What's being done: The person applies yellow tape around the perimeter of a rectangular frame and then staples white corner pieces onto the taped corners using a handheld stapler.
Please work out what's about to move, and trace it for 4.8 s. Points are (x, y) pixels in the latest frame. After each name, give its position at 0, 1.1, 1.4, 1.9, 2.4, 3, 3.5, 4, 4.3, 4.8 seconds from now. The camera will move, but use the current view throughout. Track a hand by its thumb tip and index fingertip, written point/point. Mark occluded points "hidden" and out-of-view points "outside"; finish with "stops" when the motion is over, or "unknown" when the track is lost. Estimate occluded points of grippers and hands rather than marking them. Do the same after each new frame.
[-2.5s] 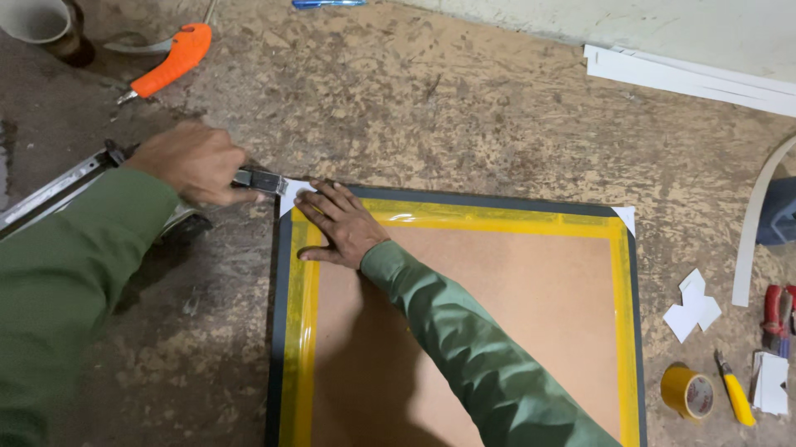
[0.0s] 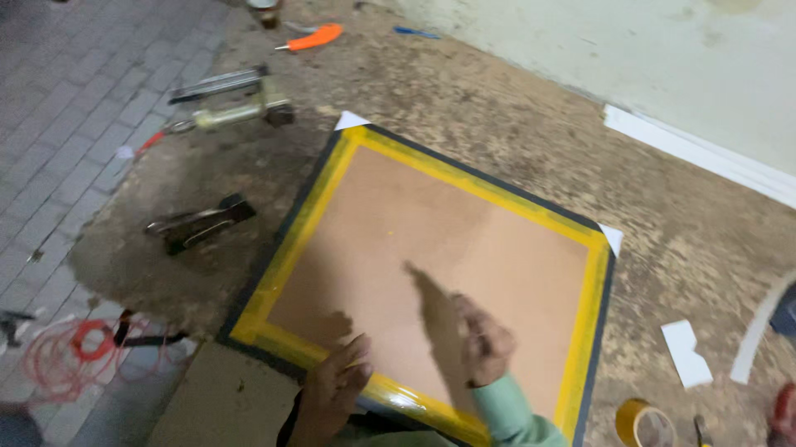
metal handheld stapler: (203, 223) (203, 223) (203, 223) (203, 223) (203, 223) (203, 223) (224, 223) (193, 365) (210, 376) (159, 355)
white paper corner piece: (461, 325) (208, 344) (234, 340) (236, 329) (235, 338) (233, 336) (230, 338) (235, 336) (225, 337) (226, 341)
left hand: (356, 369)/(353, 346) (233, 344)/(239, 344) (260, 342)/(264, 342) (302, 342)/(274, 336) (260, 339)/(243, 339) (247, 336)/(236, 327) (241, 231)/(236, 223) (218, 359)/(193, 359) (233, 372)/(204, 379) (189, 356)/(162, 365)
right hand: (472, 321)/(470, 313) (221, 325)/(209, 307) (237, 314)/(235, 307) (239, 321)/(221, 309) (262, 327)/(240, 326) (269, 351)/(255, 334) (263, 357)/(256, 337) stops

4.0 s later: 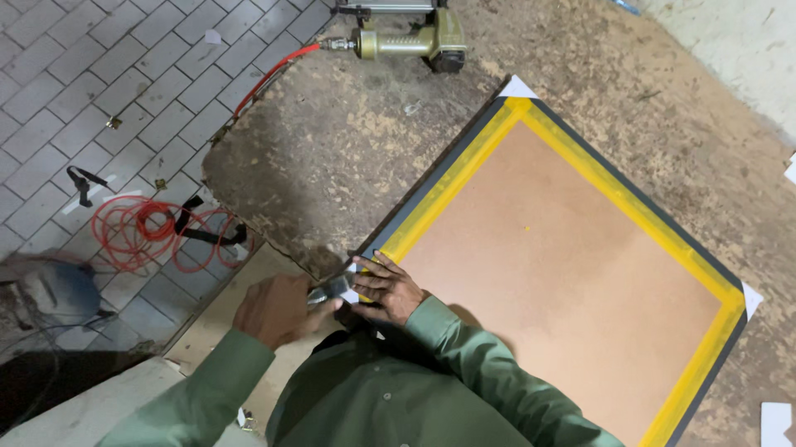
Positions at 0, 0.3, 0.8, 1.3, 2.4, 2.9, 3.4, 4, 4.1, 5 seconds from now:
metal handheld stapler: (307, 299) (313, 311) (274, 278) (309, 255) (315, 308) (284, 244) (293, 208) (226, 214) (208, 222) (281, 218)
left hand: (332, 301)/(305, 292) (335, 314)/(305, 311) (300, 287)/(272, 287) (326, 261)/(309, 249) (336, 312)/(308, 312) (307, 249)/(297, 247) (317, 215)/(300, 203) (257, 226)/(258, 227) (253, 228)/(249, 226) (306, 222)/(294, 214)

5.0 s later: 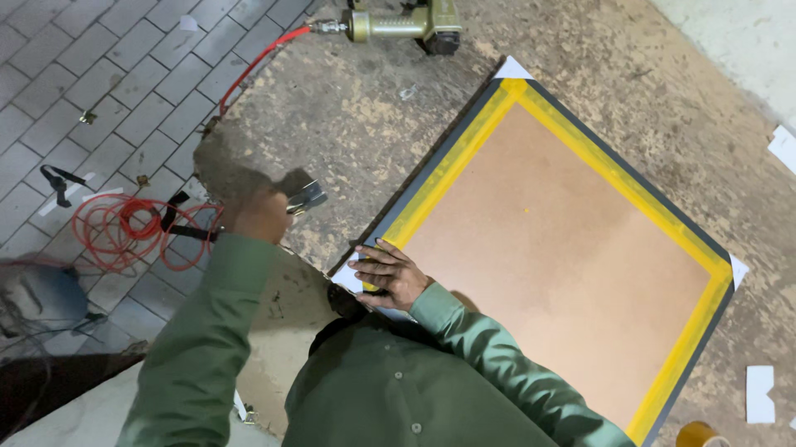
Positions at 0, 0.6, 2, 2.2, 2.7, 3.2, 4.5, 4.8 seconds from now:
metal handheld stapler: (274, 210) (310, 300) (423, 292) (413, 307) (404, 309) (401, 310) (420, 293) (420, 293)
white paper corner piece: (346, 277) (346, 273) (364, 279) stops
left hand: (300, 213)/(287, 205) (341, 303)/(309, 300) (370, 279)/(359, 276) (373, 298)/(364, 306) (292, 291)/(287, 300) (268, 271)/(277, 279) (310, 263)/(309, 272) (317, 263)/(315, 276)
right hand: (362, 299)/(359, 277) (361, 302)/(354, 279) (438, 313)/(443, 288) (437, 326)/(438, 303) (436, 328)/(436, 303) (440, 337)/(445, 307) (429, 308)/(432, 299) (429, 302)/(436, 295)

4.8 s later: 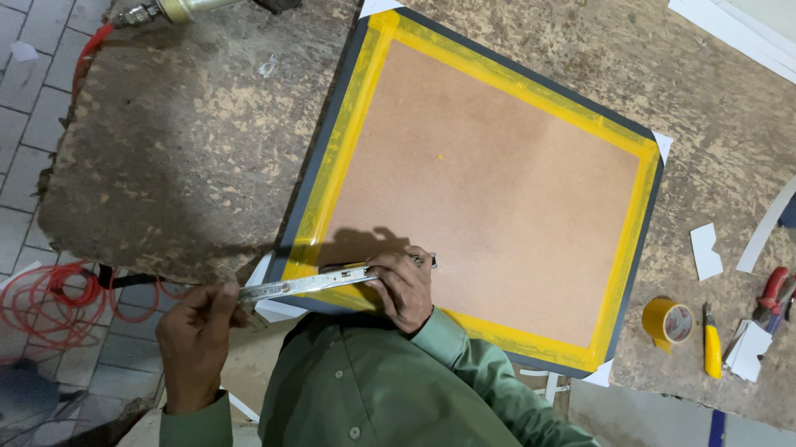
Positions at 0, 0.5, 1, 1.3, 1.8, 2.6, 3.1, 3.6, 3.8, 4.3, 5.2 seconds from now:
left hand: (231, 286)/(239, 297) (220, 281)/(226, 301) (223, 282)/(229, 298) (222, 279)/(228, 297) (222, 274)/(228, 291) (220, 275)/(229, 293) (222, 278)/(229, 295) (222, 284)/(230, 294) (221, 287)/(229, 294) (259, 291)/(262, 293) (275, 289)/(273, 288)
right hand: (367, 280)/(371, 271) (367, 278)/(373, 265) (364, 281)/(367, 271) (365, 281)/(375, 268) (366, 280)/(367, 269) (397, 279)/(408, 262) (382, 281)/(390, 266) (417, 275)/(428, 259) (417, 278)/(422, 264) (411, 279)/(413, 268) (405, 278)/(409, 267)

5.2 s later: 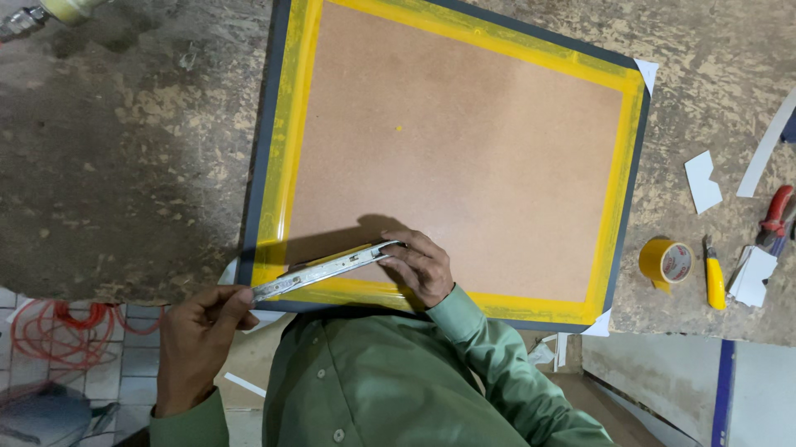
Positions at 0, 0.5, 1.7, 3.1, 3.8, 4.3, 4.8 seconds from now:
metal handheld stapler: (327, 267) (329, 268) (329, 270) (372, 281) (324, 235) (140, 281) (141, 246)
left hand: (247, 293)/(248, 291) (259, 292)/(262, 290) (255, 292)/(259, 292) (346, 354)/(361, 289) (289, 303)/(235, 273) (147, 307)/(122, 282) (148, 245)/(134, 229)
right hand: (382, 260)/(384, 248) (383, 261)/(385, 250) (385, 260)/(388, 250) (404, 255)/(395, 223) (358, 206)/(354, 193) (202, 249)/(190, 199) (244, 274)/(223, 253)

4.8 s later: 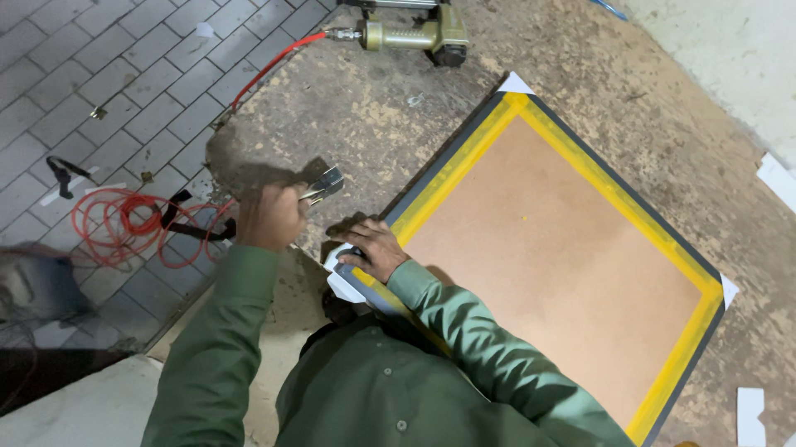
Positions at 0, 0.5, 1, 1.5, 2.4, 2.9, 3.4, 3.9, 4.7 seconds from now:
metal handheld stapler: (296, 199) (299, 201) (299, 201) (299, 201) (299, 201) (299, 201) (299, 201) (299, 190) (293, 278)
left hand: (306, 201)/(305, 185) (309, 268)/(319, 226) (300, 283)/(297, 235) (296, 283)/(292, 271) (357, 279)/(349, 279) (357, 277)/(341, 257) (355, 280)/(332, 258) (303, 189)/(283, 156) (313, 285)/(293, 267)
right hand: (340, 262)/(335, 239) (343, 260)/(341, 246) (342, 260)/(341, 247) (343, 261)/(343, 249) (347, 269)/(337, 251) (361, 270)/(347, 266) (361, 293)/(354, 273) (357, 294)/(354, 273) (352, 296)/(353, 276)

